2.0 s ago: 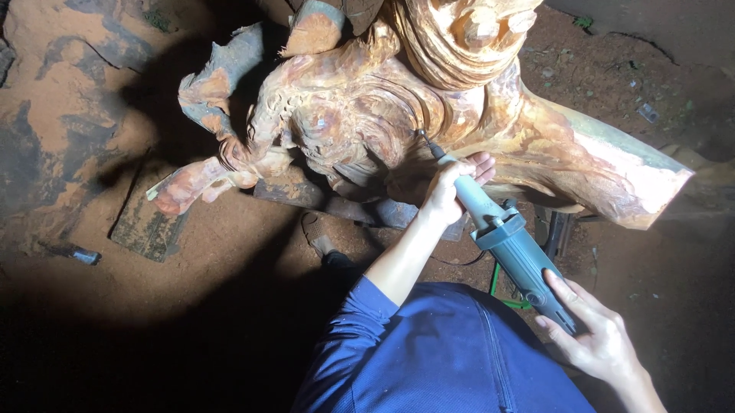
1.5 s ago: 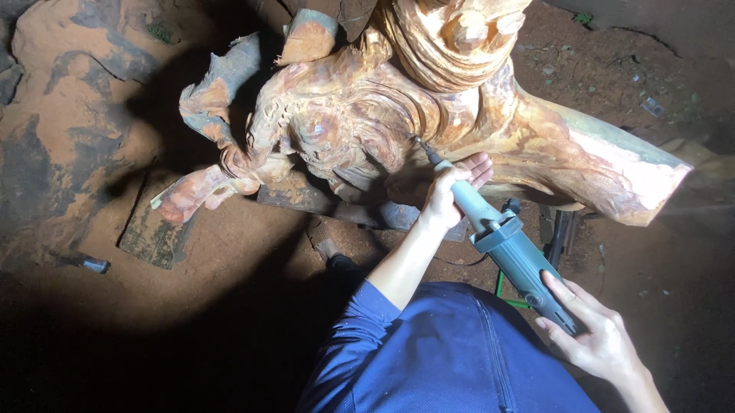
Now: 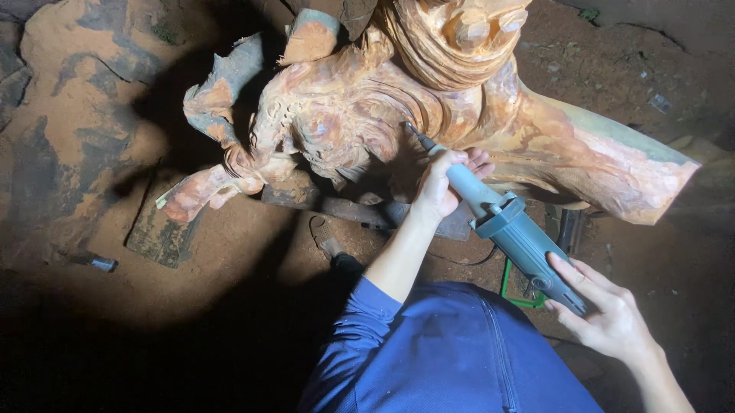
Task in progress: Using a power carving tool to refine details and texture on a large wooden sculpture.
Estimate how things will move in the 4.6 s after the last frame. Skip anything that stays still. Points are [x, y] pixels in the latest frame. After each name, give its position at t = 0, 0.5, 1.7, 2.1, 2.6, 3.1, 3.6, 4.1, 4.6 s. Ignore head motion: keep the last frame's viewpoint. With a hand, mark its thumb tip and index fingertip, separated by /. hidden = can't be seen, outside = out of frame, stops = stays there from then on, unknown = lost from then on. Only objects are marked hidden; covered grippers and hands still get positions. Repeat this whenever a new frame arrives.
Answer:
left hand: [465, 157]/[474, 154] [462, 155]/[467, 155] [457, 147]/[470, 140] [461, 150]/[461, 150] stops

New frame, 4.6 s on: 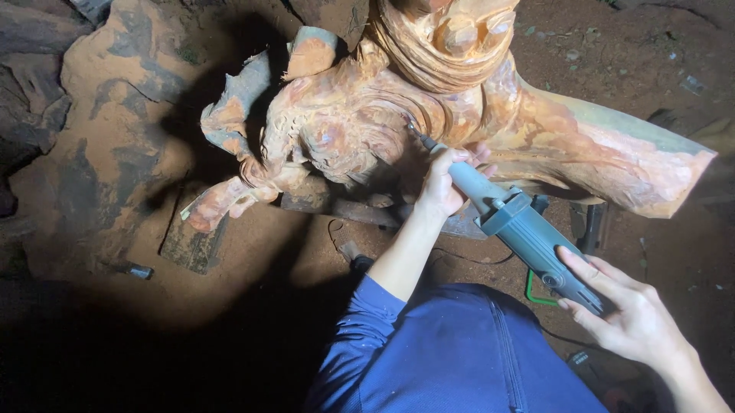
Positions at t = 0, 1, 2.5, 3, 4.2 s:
teal power carving grinder: [517, 224] [519, 226] [521, 256] [519, 251] [524, 223]
left hand: [466, 153]/[468, 154] [469, 154]/[473, 152] [457, 177]/[466, 176] [463, 174]/[473, 185] [474, 162]/[492, 150]
right hand: [567, 308]/[565, 251] [568, 309]/[568, 253] [594, 329]/[572, 271] [569, 338]/[577, 281] [580, 311]/[579, 249]

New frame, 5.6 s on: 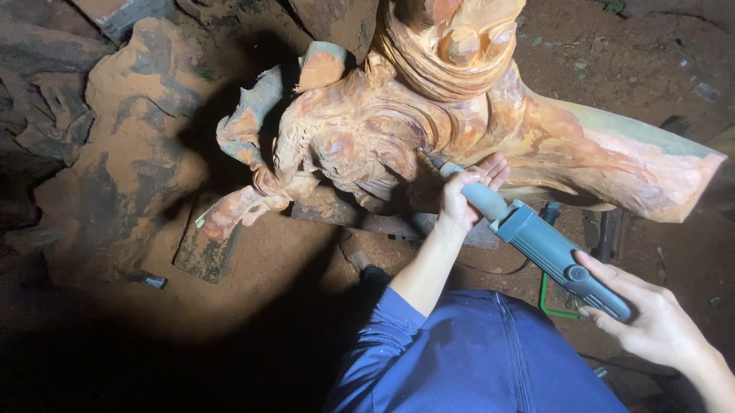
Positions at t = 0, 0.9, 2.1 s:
left hand: [479, 174]/[485, 172] [480, 172]/[496, 157] [478, 173]/[491, 163]

